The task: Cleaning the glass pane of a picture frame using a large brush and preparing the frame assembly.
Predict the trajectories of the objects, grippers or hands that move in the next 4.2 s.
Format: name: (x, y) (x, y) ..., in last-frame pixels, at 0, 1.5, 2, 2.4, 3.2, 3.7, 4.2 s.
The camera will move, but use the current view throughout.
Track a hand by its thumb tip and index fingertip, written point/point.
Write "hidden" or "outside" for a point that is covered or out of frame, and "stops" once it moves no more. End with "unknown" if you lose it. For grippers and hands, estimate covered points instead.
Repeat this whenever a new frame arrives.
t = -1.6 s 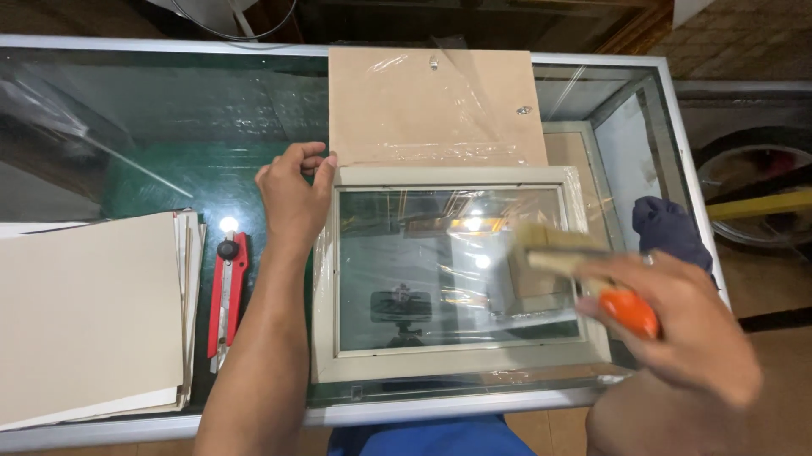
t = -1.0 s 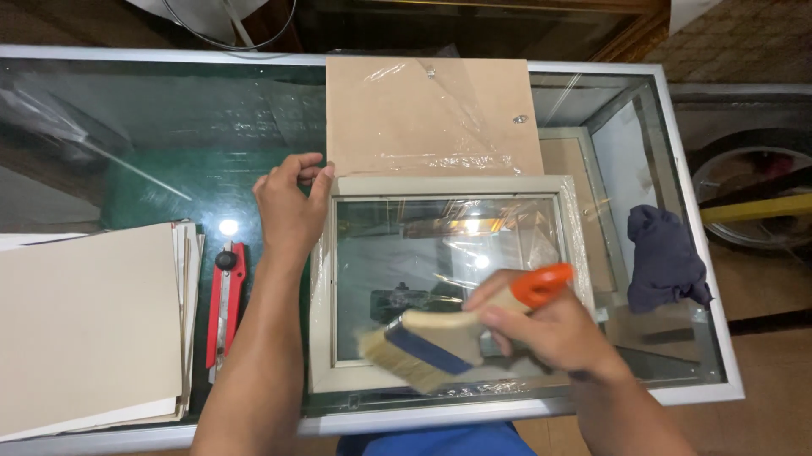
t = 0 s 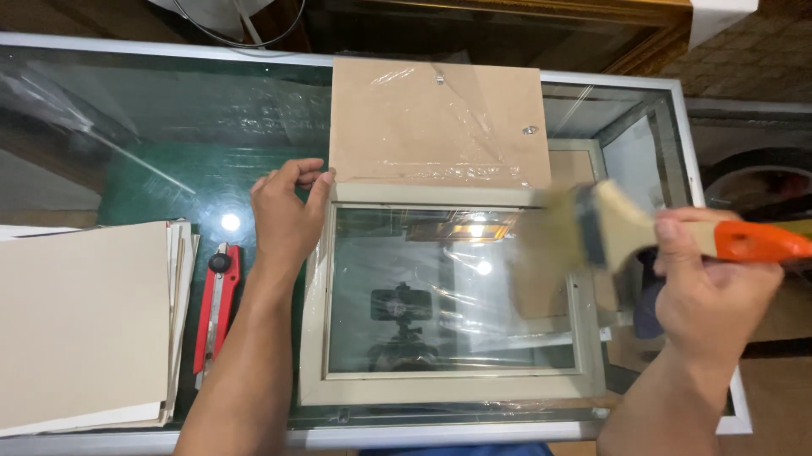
wide paintbrush with orange-tipped handle: (641, 232) (617, 205) (596, 275) (566, 224) (563, 179) (450, 250) (377, 313)
left hand: (327, 180)/(320, 168) (328, 178)/(321, 167) (330, 178)/(322, 165) (329, 179)/(322, 165) (328, 179)/(321, 165) (333, 176)/(327, 163) (308, 169)/(314, 161)
right hand: (664, 221)/(672, 219) (632, 189)/(632, 191) (626, 269)/(599, 269) (575, 207)/(576, 211) (583, 152)/(581, 153) (460, 246)/(464, 258) (388, 323)/(393, 330)

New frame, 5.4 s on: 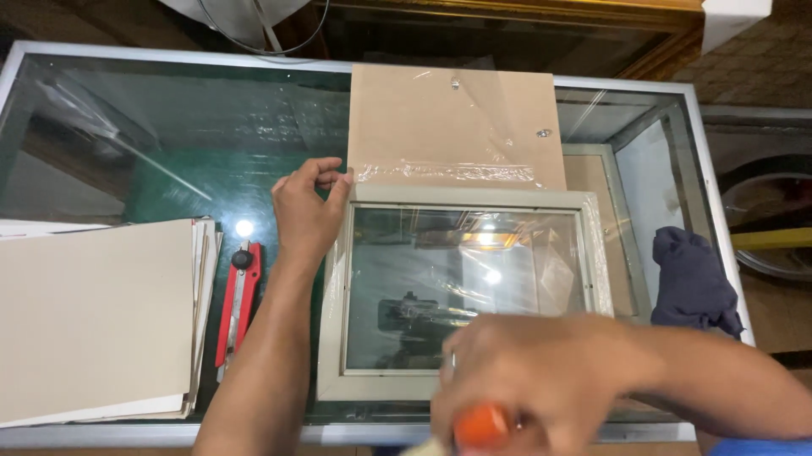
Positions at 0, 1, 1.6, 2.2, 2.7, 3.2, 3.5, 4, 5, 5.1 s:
wide paintbrush with orange-tipped handle: (450, 441) (501, 149) (546, 144) (575, 166) (596, 322) (582, 303) (596, 309) (546, 402) (439, 185) (413, 223)
right hand: (497, 450)/(474, 451) (511, 179)/(513, 159) (554, 170)/(557, 154) (592, 186)/(586, 174) (626, 332)/(622, 345) (590, 346)/(556, 298) (629, 311)/(627, 329) (556, 447)/(577, 434) (443, 214)/(448, 201) (414, 258)/(414, 239)

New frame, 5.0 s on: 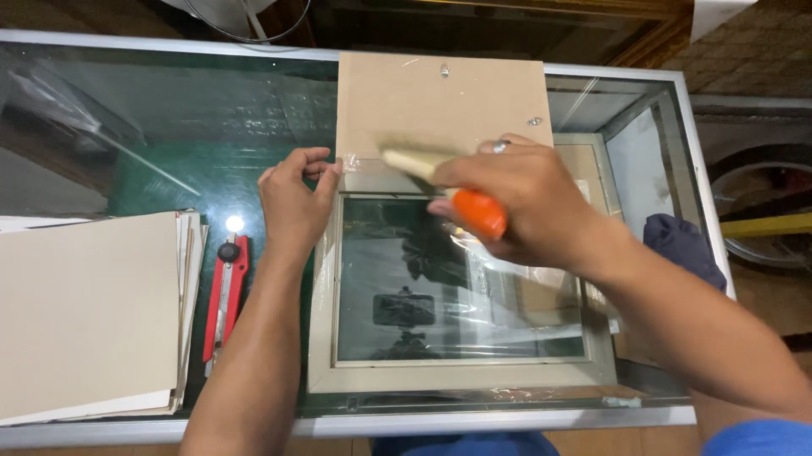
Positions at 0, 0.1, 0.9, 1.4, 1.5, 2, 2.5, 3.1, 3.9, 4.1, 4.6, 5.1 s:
wide paintbrush with orange-tipped handle: (431, 175) (406, 214) (349, 283) (358, 155) (369, 196) (387, 207) (648, 199) (478, 270) (561, 155) (572, 214) (545, 165) (501, 134)
left hand: (336, 170)/(326, 156) (332, 171)/(327, 157) (285, 155)/(294, 134) (292, 156)/(301, 137) (294, 156)/(301, 139) (300, 159)/(295, 140) (321, 171)/(309, 149) (445, 264)/(445, 210) (566, 179)/(553, 162) (578, 240)/(578, 218) (541, 197)/(534, 185) (503, 167)/(491, 147)
right hand: (435, 204)/(440, 191) (407, 249)/(407, 230) (360, 302)/(345, 302) (368, 186)/(365, 173) (377, 218)/(367, 217) (385, 178)/(385, 187) (674, 164)/(668, 182) (491, 271)/(480, 255) (560, 129)/(559, 151) (546, 118)/(572, 123) (562, 122)/(558, 149) (559, 115)/(556, 151)

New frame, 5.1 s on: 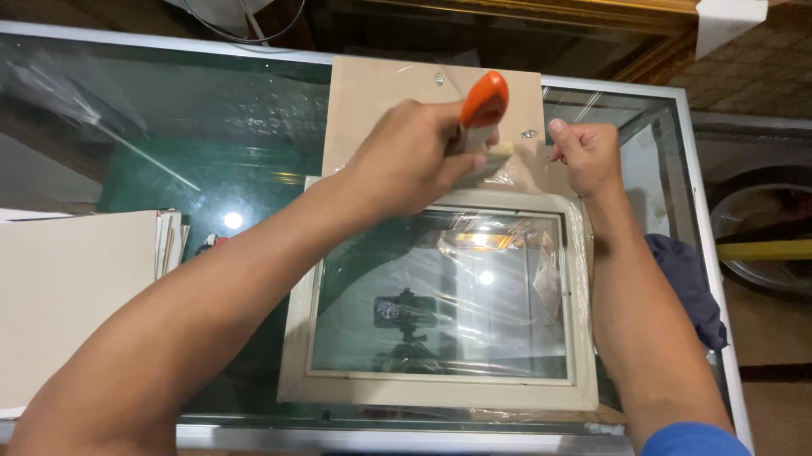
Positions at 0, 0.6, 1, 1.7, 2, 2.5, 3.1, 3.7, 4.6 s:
wide paintbrush with orange-tipped handle: (482, 139) (418, 120) (411, 307) (365, 230) (359, 284) (326, 175) (393, 265) (424, 298) (429, 115)
left hand: (483, 173)/(472, 152) (431, 150)/(411, 141) (408, 314)/(395, 303) (362, 234)/(359, 226) (356, 301)/(366, 289) (332, 195)/(337, 168) (394, 278)/(389, 273) (425, 305)/(438, 301) (435, 149)/(422, 120)

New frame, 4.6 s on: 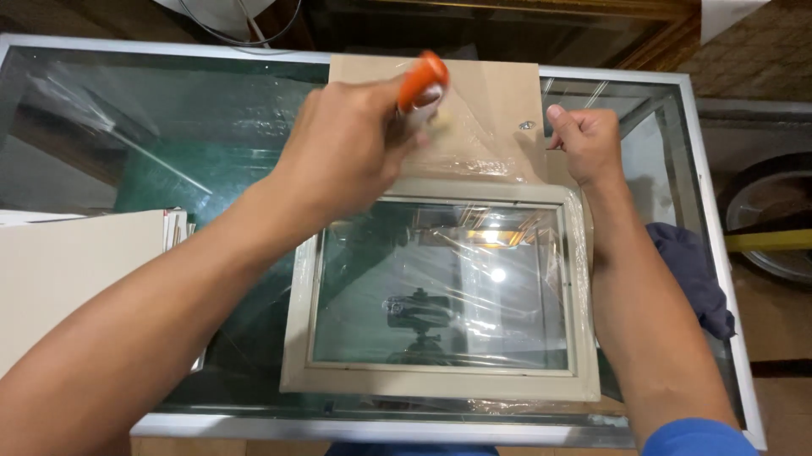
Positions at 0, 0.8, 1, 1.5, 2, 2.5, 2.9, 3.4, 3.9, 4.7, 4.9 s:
wide paintbrush with orange-tipped handle: (421, 111) (513, 336) (498, 207) (556, 283) (595, 320) (543, 315) (513, 147) (484, 235) (437, 306) (386, 121) (395, 300)
left hand: (428, 145)/(414, 117) (505, 346)/(511, 335) (503, 228)/(482, 219) (551, 295)/(540, 280) (614, 344)/(582, 315) (550, 326)/(544, 302) (513, 142)/(525, 139) (497, 251)/(487, 243) (436, 314)/(428, 298) (380, 140)/(386, 116) (401, 320)/(365, 312)

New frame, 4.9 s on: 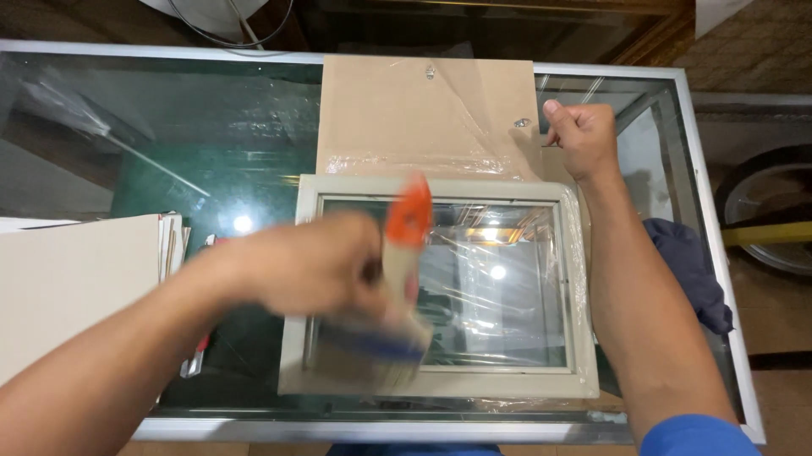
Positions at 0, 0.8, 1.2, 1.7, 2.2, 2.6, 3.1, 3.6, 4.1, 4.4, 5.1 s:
wide paintbrush with orange-tipped handle: (388, 301) (334, 210) (391, 333) (434, 300) (453, 180) (491, 129) (549, 138) (567, 178) (485, 214) (336, 222) (528, 268)
left hand: (394, 321)/(358, 314) (329, 225)/(325, 216) (383, 343)/(395, 334) (441, 316)/(440, 302) (471, 206)/(447, 194) (496, 161)/(492, 136) (538, 155)/(554, 128) (574, 187)/(559, 182) (498, 215)/(494, 195) (343, 221)/(346, 207) (546, 270)/(537, 260)
right hand: (550, 107)/(551, 143) (550, 107)/(550, 142) (552, 106)/(550, 142) (549, 105)/(546, 145) (550, 104)/(547, 143) (550, 105)/(547, 143) (548, 125)/(557, 124) (564, 87)/(564, 117) (561, 99)/(548, 141) stops

